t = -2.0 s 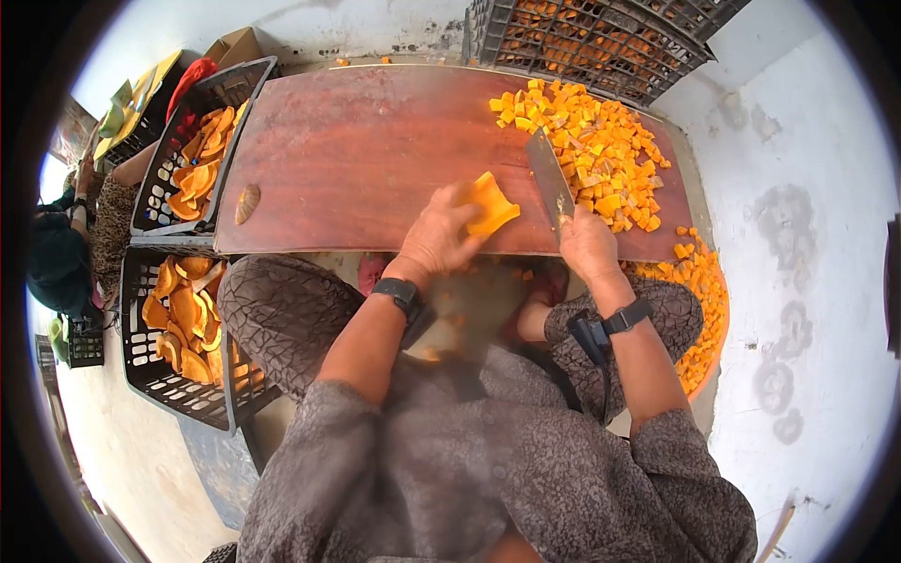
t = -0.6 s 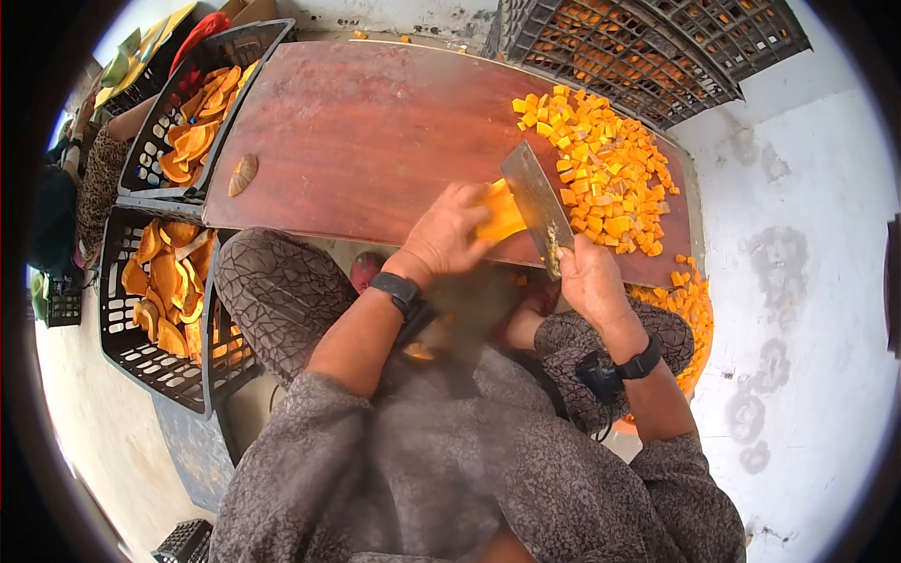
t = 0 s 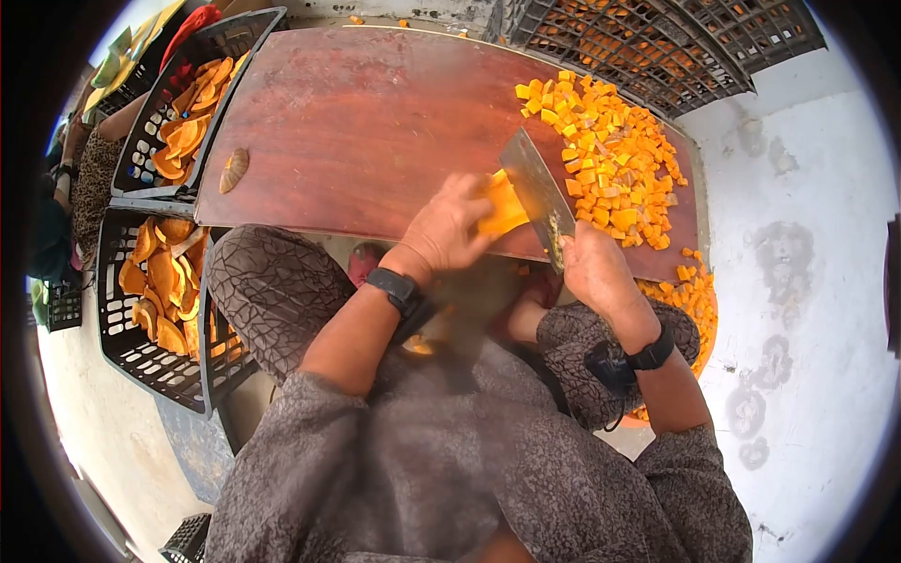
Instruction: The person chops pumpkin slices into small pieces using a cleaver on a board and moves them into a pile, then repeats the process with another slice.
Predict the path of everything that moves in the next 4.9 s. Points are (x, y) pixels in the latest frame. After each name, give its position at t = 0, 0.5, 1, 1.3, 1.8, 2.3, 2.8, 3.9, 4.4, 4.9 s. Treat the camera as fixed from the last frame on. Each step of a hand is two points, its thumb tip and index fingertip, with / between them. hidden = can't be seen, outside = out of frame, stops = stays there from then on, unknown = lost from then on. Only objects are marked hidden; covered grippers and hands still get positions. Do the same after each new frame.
metal cleaver: (536, 190) (527, 181) (528, 178) (532, 186) (522, 168) (525, 182) (511, 156) (523, 182) (519, 175) (514, 175)
right hand: (564, 240)/(576, 241) (550, 235)/(561, 236) (552, 230)/(557, 230) (554, 234)/(565, 238) (542, 216)/(554, 210) (549, 230)/(558, 230) (534, 216)/(539, 212) (554, 237)/(559, 235) (546, 224)/(556, 224) (536, 228)/(543, 226)

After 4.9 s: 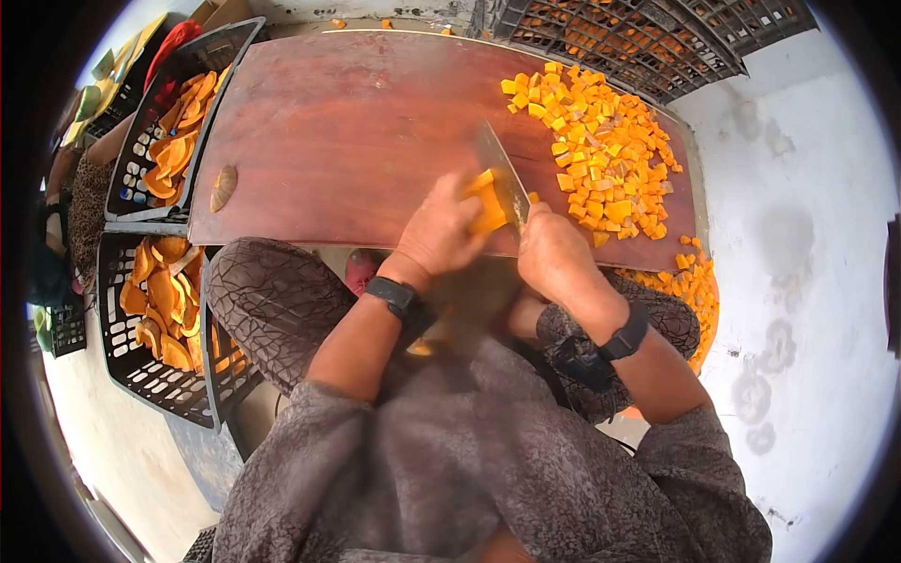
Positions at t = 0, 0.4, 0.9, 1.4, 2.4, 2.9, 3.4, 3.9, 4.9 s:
metal cleaver: (503, 176) (496, 160) (482, 142) (529, 191) (525, 186) (519, 195) (507, 183) (501, 170) (504, 183)
orange pumpkin slice: (483, 204) (484, 206) (481, 201) (468, 193) (488, 206) stops
left hand: (482, 230)/(481, 209) (483, 231)/(480, 208) (480, 231)/(475, 209) (467, 215)/(461, 192) (489, 232)/(483, 180) (485, 229)/(483, 180) (486, 228)/(486, 177) (486, 231)/(489, 180) (479, 222)/(482, 179)
right hand: (528, 229)/(535, 226) (524, 209)/(529, 207) (506, 206)/(512, 200) (543, 239)/(547, 242) (544, 236)/(553, 237) (543, 250)/(558, 253) (531, 234)/(541, 233) (523, 222)/(533, 221) (527, 239)/(532, 231)

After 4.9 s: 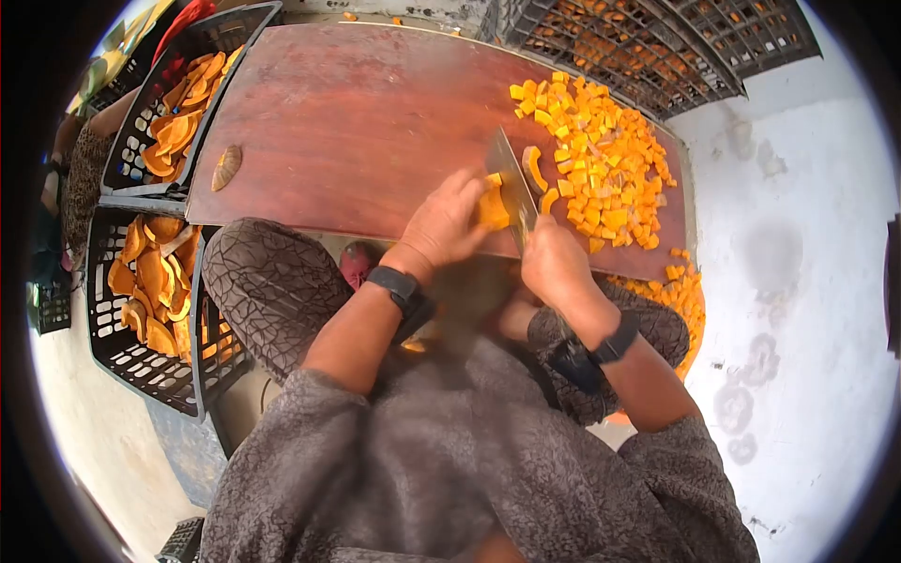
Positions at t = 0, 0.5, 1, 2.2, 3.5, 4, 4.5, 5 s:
metal cleaver: (511, 183) (510, 160) (520, 180) (511, 182) (506, 179) (528, 155) (515, 180) (509, 203)
left hand: (484, 219)/(490, 178) (475, 215)/(480, 179) (476, 212)/(478, 179) (478, 214)/(479, 193) (476, 213)/(474, 203) (471, 202)/(472, 186) (472, 194)/(468, 177) (469, 192)/(466, 180)
right hand: (529, 239)/(535, 231) (529, 209)/(535, 207) (544, 237)/(555, 237) (540, 227)/(547, 226) (523, 244)/(530, 241) (539, 206)/(546, 200) (531, 233)/(542, 234) (527, 260)/(540, 260)

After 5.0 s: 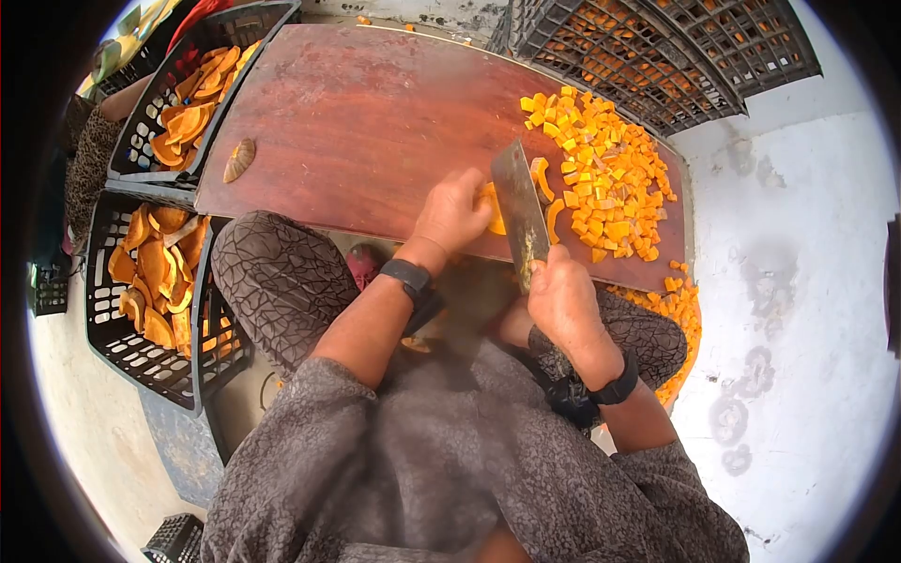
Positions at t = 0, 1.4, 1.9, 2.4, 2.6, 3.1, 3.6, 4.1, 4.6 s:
metal cleaver: (520, 210) (503, 182) (503, 170) (507, 179) (500, 176) (505, 185) (513, 160) (530, 196) (515, 200)
right hand: (535, 265)/(547, 266) (527, 250)/(529, 242) (519, 223)/(522, 216) (521, 234)/(525, 227) (512, 246)/(516, 235) (520, 252)/(524, 244) (523, 224)/(523, 217) (542, 250)/(545, 250) (528, 268)/(534, 262)

